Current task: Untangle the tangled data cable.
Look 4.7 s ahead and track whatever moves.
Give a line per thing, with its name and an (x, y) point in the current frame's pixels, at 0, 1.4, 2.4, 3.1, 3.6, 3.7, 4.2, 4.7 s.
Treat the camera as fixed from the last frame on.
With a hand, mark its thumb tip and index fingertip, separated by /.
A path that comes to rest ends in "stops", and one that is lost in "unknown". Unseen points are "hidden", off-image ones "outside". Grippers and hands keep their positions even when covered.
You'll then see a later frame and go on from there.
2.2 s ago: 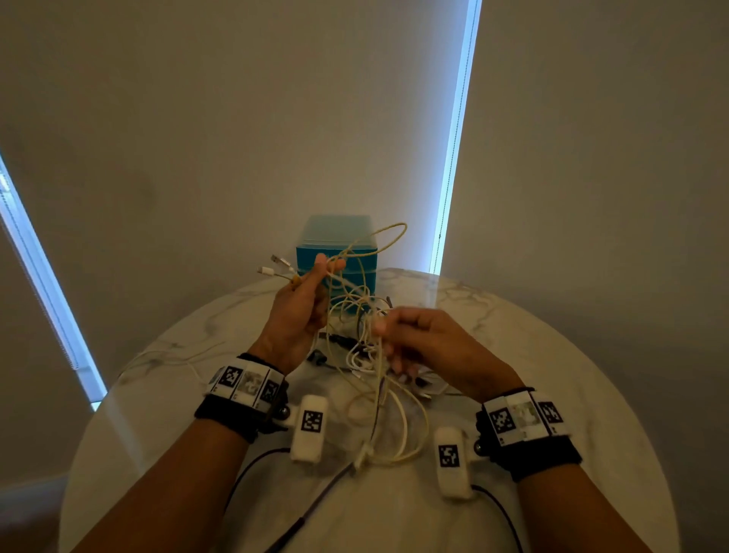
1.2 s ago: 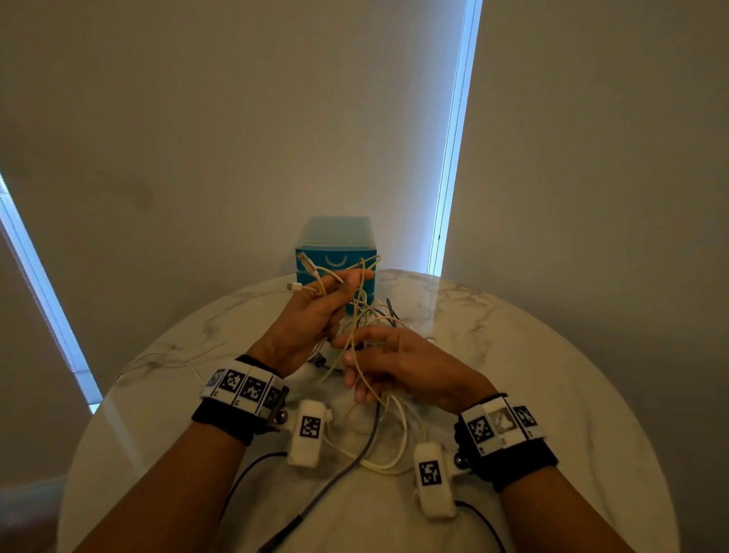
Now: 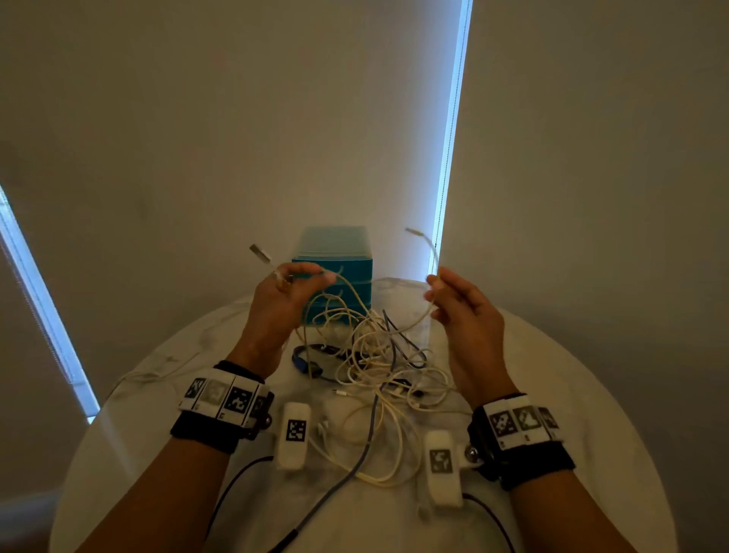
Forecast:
white data cables: (347, 287) (357, 270) (373, 292) (377, 323) (378, 295) (372, 283) (311, 248) (315, 282)
left hand: (328, 278)/(318, 271) (320, 247)/(342, 286) (361, 285)/(379, 319) (404, 340)/(391, 374) (335, 283)/(346, 312) (334, 276)/(341, 310) (264, 216)/(274, 229) (314, 255)/(288, 264)
right hand: (436, 287)/(443, 273) (426, 271)/(421, 250) (432, 276)/(410, 267) (407, 288)/(375, 307) (478, 251)/(452, 256) (466, 255)/(436, 255) (377, 340)/(371, 348) (377, 297)/(373, 281)

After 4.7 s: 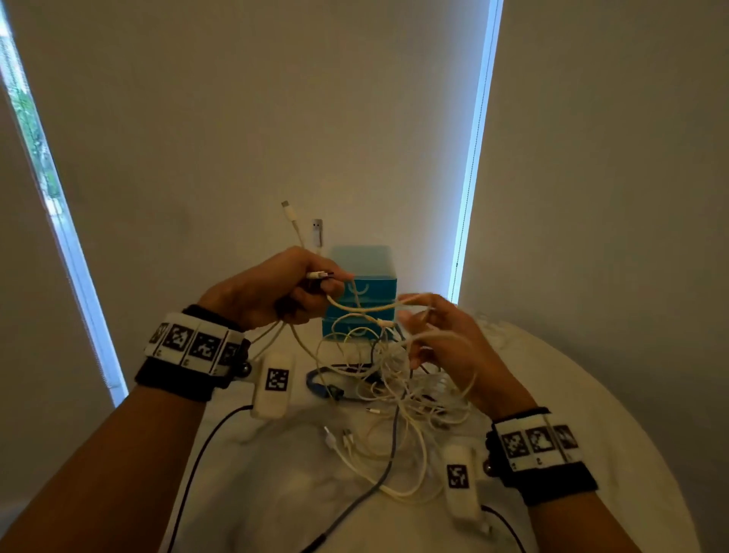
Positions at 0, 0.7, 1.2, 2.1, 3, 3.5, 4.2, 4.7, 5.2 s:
white data cables: (347, 302) (384, 289) (244, 234) (321, 279) (338, 295) (329, 340) (348, 348) (375, 309) (341, 285)
tangle of white and dark cables: (387, 388) (387, 388) (387, 388) (387, 388) (387, 388) (378, 406) (416, 356) (418, 368) (406, 380)
left hand: (347, 277)/(325, 286) (332, 262)/(353, 294) (228, 123)/(231, 193) (337, 287)/(321, 290) (363, 302)/(347, 298) (364, 362)/(336, 365) (356, 362)/(345, 348) (406, 298)/(407, 299) (354, 258)/(367, 269)
right hand: (404, 317)/(399, 302) (442, 261)/(435, 260) (287, 289)/(319, 270) (342, 288)/(353, 272) (337, 285)/(349, 283) (378, 392)/(371, 376) (474, 247)/(476, 239) (447, 279)/(441, 270) (422, 360)/(422, 353)

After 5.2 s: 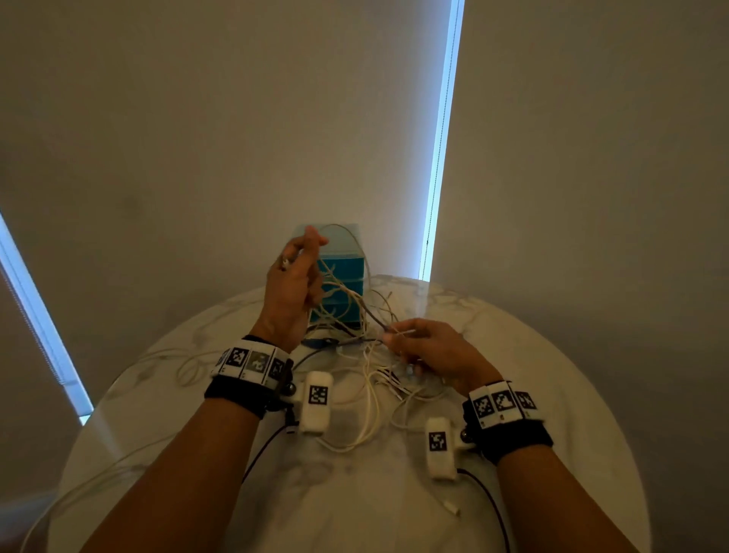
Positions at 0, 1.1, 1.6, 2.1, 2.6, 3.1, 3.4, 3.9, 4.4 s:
white data cables: (298, 265) (316, 285) (301, 283) (312, 311) (284, 310) (358, 338) (349, 321) (388, 293) (377, 316)
tangle of white and dark cables: (367, 359) (359, 357) (357, 357) (366, 373) (348, 370) (361, 393) (373, 381) (370, 372) (370, 379)
left hand: (312, 235)/(326, 246) (331, 271)/(332, 292) (312, 264)/(319, 286) (355, 296)/(347, 309) (305, 272)/(312, 293) (409, 340)/(403, 356) (381, 337)/(392, 312) (335, 287)/(336, 311) (395, 324)/(396, 336)
right hand: (387, 338)/(388, 331) (372, 282)/(374, 276) (397, 293)/(388, 303) (421, 285)/(409, 288) (383, 342)/(380, 328) (360, 324)/(360, 312) (407, 295)/(401, 293) (436, 285)/(426, 271) (417, 292)/(408, 279)

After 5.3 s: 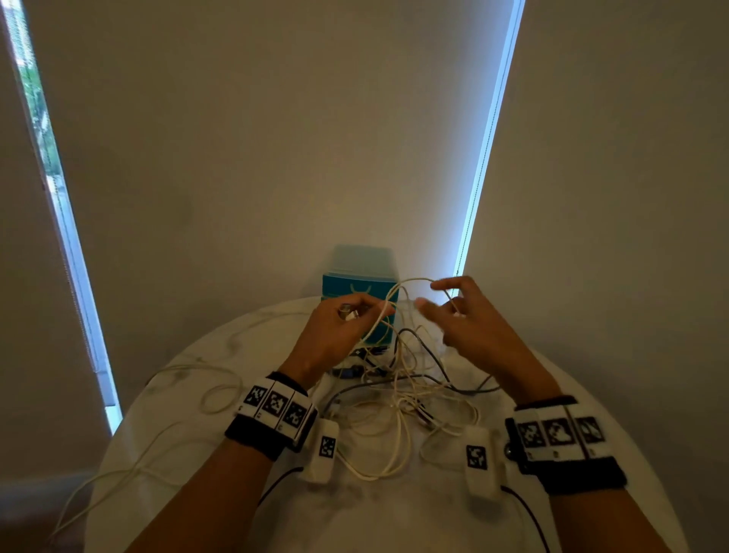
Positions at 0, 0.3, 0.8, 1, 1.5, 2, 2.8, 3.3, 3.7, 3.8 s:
white data cables: (387, 299) (380, 295) (398, 262) (274, 303) (274, 321) (359, 324) (377, 344) (384, 352) (392, 357) (391, 356)
left hand: (384, 304)/(390, 308) (389, 312)/(388, 314) (276, 230)/(289, 265) (272, 224)/(280, 264) (292, 225)/(287, 266) (354, 270)/(372, 314) (362, 285)/(394, 318) (355, 286)/(412, 319) (410, 314)/(420, 340) (403, 367)/(396, 379)
right hand: (425, 297)/(430, 285) (410, 292)/(407, 302) (516, 254)/(507, 250) (529, 259)/(531, 242) (331, 319)/(319, 318) (393, 342)/(398, 331) (377, 356)/(386, 337) (387, 349)/(387, 341) (405, 342)/(410, 343) (409, 342)/(413, 341)

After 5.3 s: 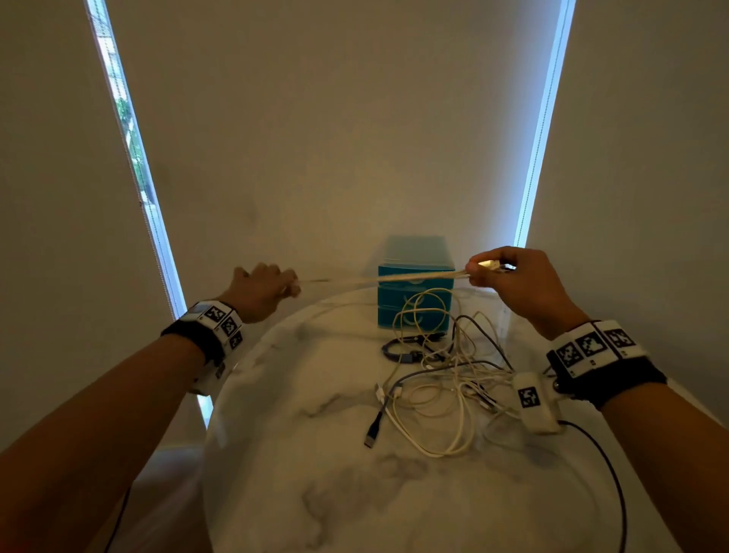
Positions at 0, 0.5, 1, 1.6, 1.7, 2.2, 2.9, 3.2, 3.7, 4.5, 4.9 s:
white data cables: (387, 277) (385, 275) (385, 274) (398, 258) (405, 257) (371, 263) (439, 312) (444, 328) (447, 320) (415, 313) (412, 312)
tangle of white and dark cables: (435, 376) (435, 376) (435, 376) (435, 376) (435, 376) (435, 376) (435, 376) (448, 384) (468, 374) (450, 381) (454, 378)
left hand: (294, 291)/(291, 298) (272, 242)/(286, 254) (266, 276)/(263, 250) (428, 285)/(421, 249) (422, 287)/(416, 289) (295, 252)/(285, 262) (447, 266)/(466, 305) (462, 287)/(460, 323) (471, 294)/(467, 326) (429, 294)/(438, 315) (412, 289)/(426, 303)
right hand: (470, 268)/(471, 262) (492, 289)/(495, 283) (494, 265)/(498, 260) (424, 244)/(425, 235) (435, 228)/(437, 220) (454, 269)/(456, 263) (426, 322)/(429, 309) (519, 404)/(513, 392) (511, 326)/(512, 339) (456, 347)/(457, 344) (455, 346)/(446, 347)

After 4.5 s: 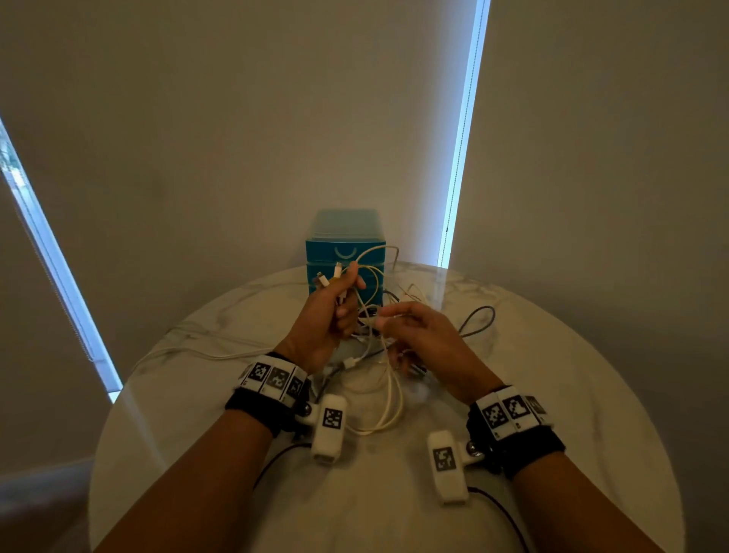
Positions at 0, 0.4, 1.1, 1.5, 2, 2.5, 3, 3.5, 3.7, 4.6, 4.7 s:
white data cables: (339, 287) (336, 286) (354, 286) (324, 289) (359, 289) (317, 274) (276, 282) (254, 282) (266, 285) (296, 264) (298, 265)
left hand: (354, 266)/(363, 288) (336, 262)/(351, 276) (364, 280)/(378, 294) (324, 246)/(324, 291) (375, 283)/(378, 295) (293, 246)/(306, 250) (253, 235)/(270, 250) (241, 229)/(247, 258) (260, 233)/(257, 262) (308, 240)/(324, 249) (312, 242)/(327, 250)
right hand: (383, 320)/(384, 316) (381, 319)/(373, 320) (450, 277)/(434, 269) (432, 293)/(417, 295) (374, 305)/(366, 312) (388, 316)/(388, 319) (392, 310)/(387, 304) (412, 350)/(408, 340) (396, 358)/(396, 347) (367, 330)/(366, 320) (363, 327)/(362, 318)

